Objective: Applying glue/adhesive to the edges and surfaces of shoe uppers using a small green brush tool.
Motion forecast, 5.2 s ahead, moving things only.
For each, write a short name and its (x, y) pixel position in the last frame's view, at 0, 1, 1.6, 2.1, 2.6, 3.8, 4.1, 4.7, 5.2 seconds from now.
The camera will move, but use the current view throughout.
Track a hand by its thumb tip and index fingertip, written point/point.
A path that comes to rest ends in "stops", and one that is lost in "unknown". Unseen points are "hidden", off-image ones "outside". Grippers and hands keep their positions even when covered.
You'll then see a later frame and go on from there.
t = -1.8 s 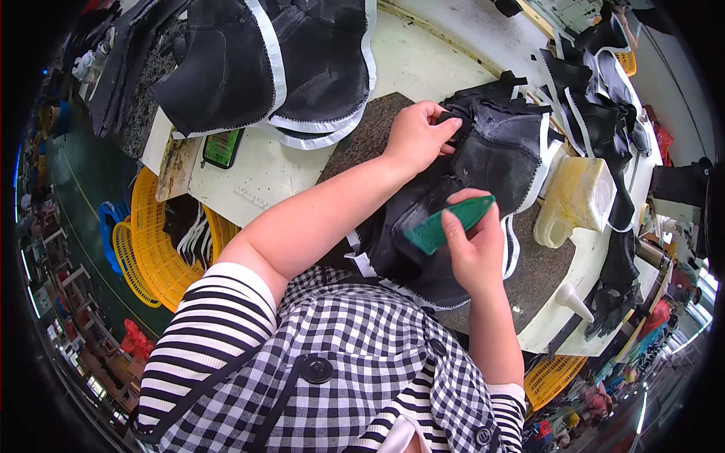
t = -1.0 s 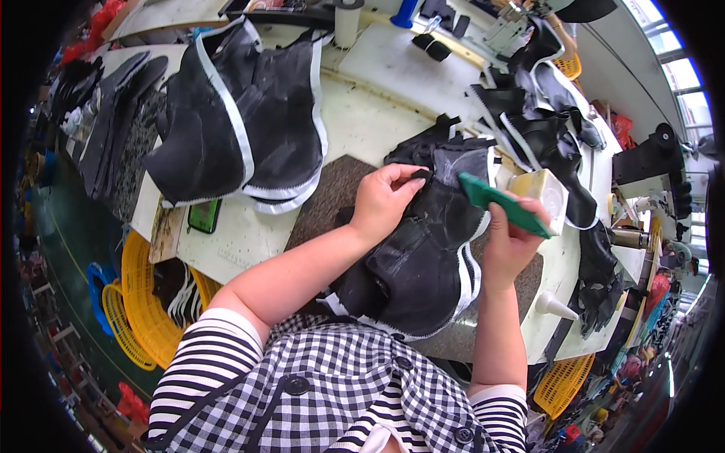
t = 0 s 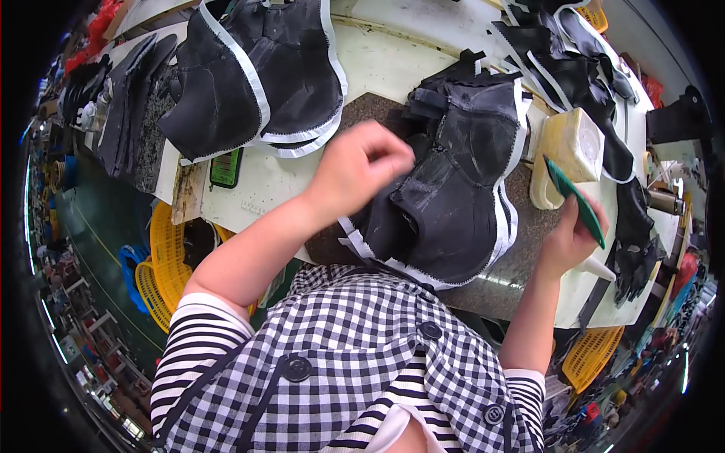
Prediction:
green glue brush: (573, 198) (563, 231) (559, 196) (590, 178) (517, 101) (508, 179) (527, 127) (512, 88) (481, 174)
black shoe upper with white trim: (459, 190) (241, 1) (225, 57) stops
left hand: (404, 165)/(404, 156) (158, 18)/(165, 5) (397, 244)/(414, 216) (453, 149)/(480, 114) (458, 152)/(482, 117) (442, 131)/(445, 109) (444, 134)/(456, 116) (449, 137)/(451, 113) (449, 137)/(444, 109)
right hand: (570, 195)/(584, 193) (567, 235)/(577, 231) (570, 198)/(575, 196) (604, 188)/(603, 182) (523, 94)/(531, 88) (516, 177)/(514, 173) (537, 123)/(545, 114) (514, 87)/(517, 78) (491, 173)/(477, 161)

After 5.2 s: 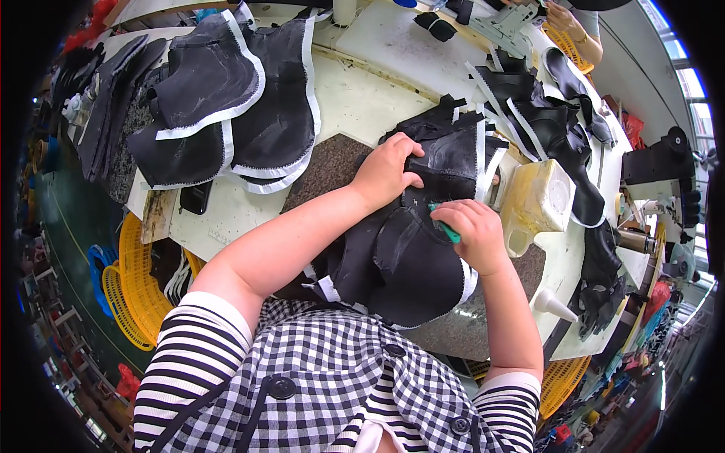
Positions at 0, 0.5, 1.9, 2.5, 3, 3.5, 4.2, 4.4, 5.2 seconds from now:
green glue brush: (446, 224) (535, 249) (393, 317) (448, 290) (447, 307) (545, 245) (517, 186) (462, 141) (434, 203)
left hand: (419, 182)/(417, 154) (399, 289)/(420, 266) (379, 267)/(404, 263) (373, 267)/(400, 264) (370, 269)/(398, 261) (359, 261)/(344, 229) (378, 175)/(373, 166) (405, 165)/(398, 166) (398, 160)/(397, 164)
right hand: (457, 223)/(444, 211) (543, 250)/(547, 245) (401, 320)/(401, 318) (452, 291)/(453, 289) (453, 305)/(454, 304) (549, 245)/(555, 241) (532, 177)/(538, 168) (468, 127)/(478, 121) (444, 200)/(452, 193)

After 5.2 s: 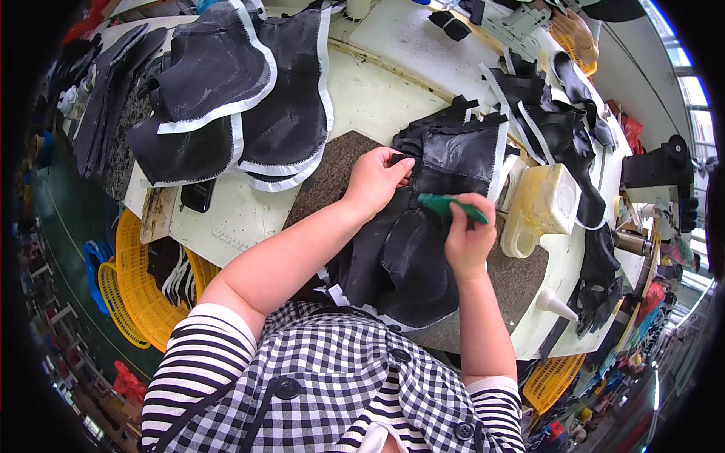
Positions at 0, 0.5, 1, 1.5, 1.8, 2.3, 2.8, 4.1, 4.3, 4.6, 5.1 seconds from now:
green glue brush: (449, 206) (505, 195) (511, 178) (556, 250) (536, 248) (459, 223) (421, 252) (416, 254) (412, 267) (397, 279) (422, 269)
black shoe upper with white trim: (431, 221) (444, 224) (450, 225) (444, 227) (435, 231) (434, 224) (424, 226) (426, 223) (425, 223) (428, 225) (422, 221)
left hand: (412, 160)/(410, 164) (439, 167)/(441, 158) (467, 164)/(466, 156) (404, 188)/(395, 165) (370, 237)/(359, 220) (381, 252)/(374, 244) (371, 244)/(371, 243) stops
right hand: (459, 203)/(467, 196) (506, 192)/(521, 186) (505, 188)/(511, 178) (563, 247)/(571, 246) (545, 250)/(551, 249) (466, 223)/(476, 218) (432, 241)/(442, 234) (426, 241)/(439, 234) (420, 258)/(434, 254) (405, 275)/(411, 278) (428, 269)/(435, 268)

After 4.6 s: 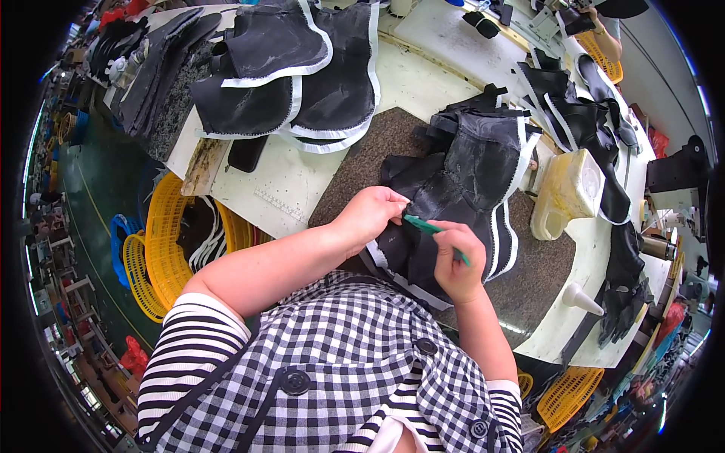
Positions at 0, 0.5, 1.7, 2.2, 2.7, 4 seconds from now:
green glue brush: (434, 232) (457, 223) (557, 240) (552, 260) (560, 228) (511, 133)
black shoe upper with white trim: (462, 198) (457, 193) outside (323, 71) (331, 74) (331, 74)
left hand: (405, 203)/(410, 206) (409, 203)/(413, 206) outside (270, 60)/(262, 47) (408, 282)/(419, 242) (470, 172)/(469, 135)
right hand: (441, 231)/(447, 230) (463, 226)/(470, 222) (570, 254)/(573, 247) (564, 267)/(568, 264) (564, 229)/(572, 227) (516, 131)/(520, 116)

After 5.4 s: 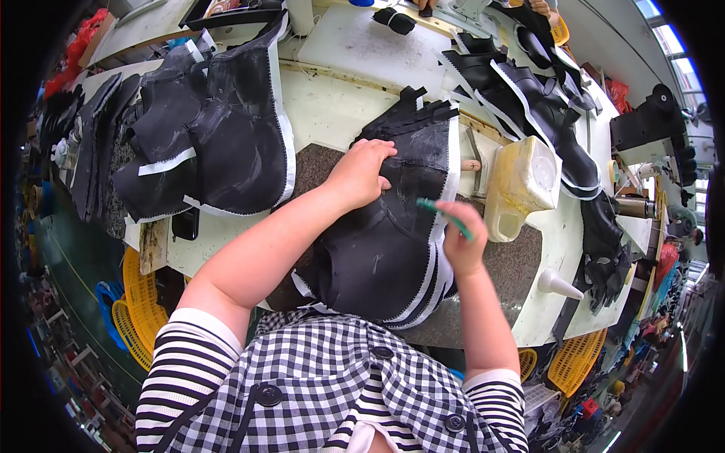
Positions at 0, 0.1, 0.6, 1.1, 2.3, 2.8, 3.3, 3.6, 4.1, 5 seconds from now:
green glue brush: (443, 213) (443, 222) (511, 229) (498, 239) (369, 297) (388, 324) (422, 291) (441, 302) (523, 225) (422, 142)
left hand: (384, 184)/(392, 153) (383, 183)/(392, 152) (368, 214)/(371, 164) (350, 286)/(361, 250) (338, 264)/(367, 250) (339, 265)/(366, 248) (340, 267)/(368, 251) (341, 276)/(366, 259) (347, 236)/(354, 224) (378, 161)/(378, 159)
right hand: (450, 208)/(450, 203) (447, 218)/(450, 212) (514, 227)/(519, 221) (505, 235)/(507, 224) (380, 294)/(367, 292) (400, 317)/(397, 316) (417, 303)/(414, 298) (444, 299)/(448, 299) (533, 223)/(540, 219) (424, 129)/(431, 118)

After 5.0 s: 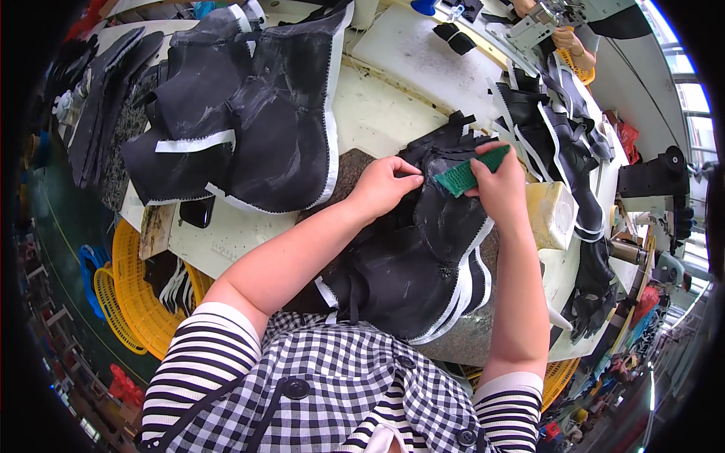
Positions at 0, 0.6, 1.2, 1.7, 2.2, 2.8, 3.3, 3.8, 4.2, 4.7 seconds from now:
green glue brush: (469, 172) (475, 182) (435, 243) (395, 261) (393, 255) (379, 280) (502, 271) (534, 290) (548, 278) (544, 275)
black shoe upper with white trim: (421, 243) (420, 244) (420, 245) (421, 237) (436, 231) (434, 244) (430, 251) (430, 251) (430, 251) (420, 236)
left hand: (421, 180)/(419, 177) (422, 176)/(418, 175) (376, 274)/(363, 252) (370, 270)/(370, 262) (371, 267)/(373, 257) (369, 273)/(374, 259) (335, 261)/(345, 244) (476, 331)/(485, 317) (450, 212)/(466, 193) (421, 176)/(418, 157)
right hand: (474, 160)/(483, 151) (473, 173)/(484, 163) (437, 242)/(440, 237) (402, 258)/(399, 252) (407, 245)/(405, 238) (394, 281)/(386, 282) (502, 262)/(511, 256) (540, 299)/(551, 293) (555, 280)/(559, 277) (549, 274)/(554, 271)

